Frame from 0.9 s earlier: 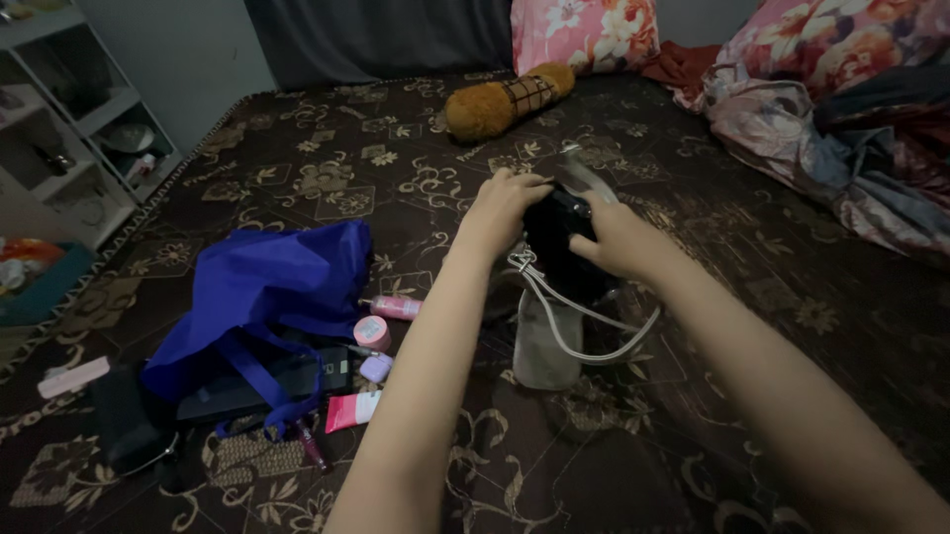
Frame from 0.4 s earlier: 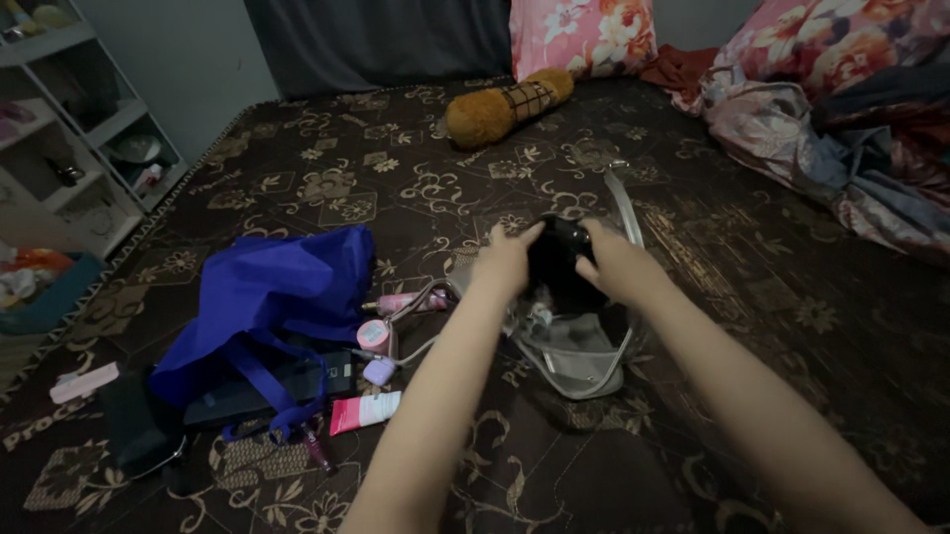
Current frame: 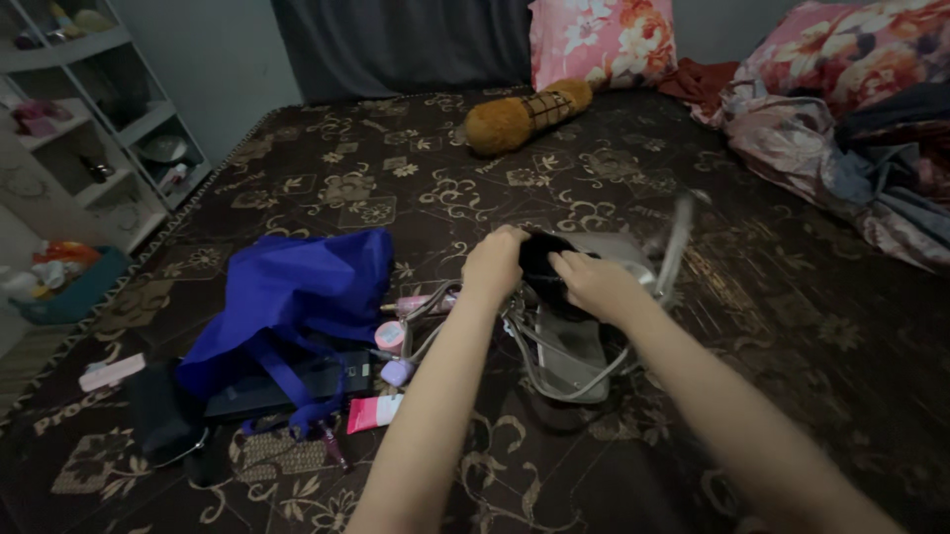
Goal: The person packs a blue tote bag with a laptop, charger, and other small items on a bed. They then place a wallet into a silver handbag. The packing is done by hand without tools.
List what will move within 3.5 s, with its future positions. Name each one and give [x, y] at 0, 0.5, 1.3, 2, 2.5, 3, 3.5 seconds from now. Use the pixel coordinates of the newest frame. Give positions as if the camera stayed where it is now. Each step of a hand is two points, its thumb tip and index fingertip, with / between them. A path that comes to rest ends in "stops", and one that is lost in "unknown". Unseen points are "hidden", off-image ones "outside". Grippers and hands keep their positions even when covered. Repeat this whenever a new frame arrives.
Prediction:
left hand: [509, 259]/[528, 236] [506, 271]/[523, 240] [504, 258]/[515, 218] [518, 276]/[526, 226] [501, 303]/[528, 259] [440, 269]/[435, 262] [331, 329]/[329, 314]
right hand: [570, 288]/[555, 255] [556, 313]/[540, 283] [549, 296]/[533, 277] [562, 308]/[544, 297] [620, 313]/[581, 258] [495, 278]/[508, 279] [391, 339]/[377, 320]

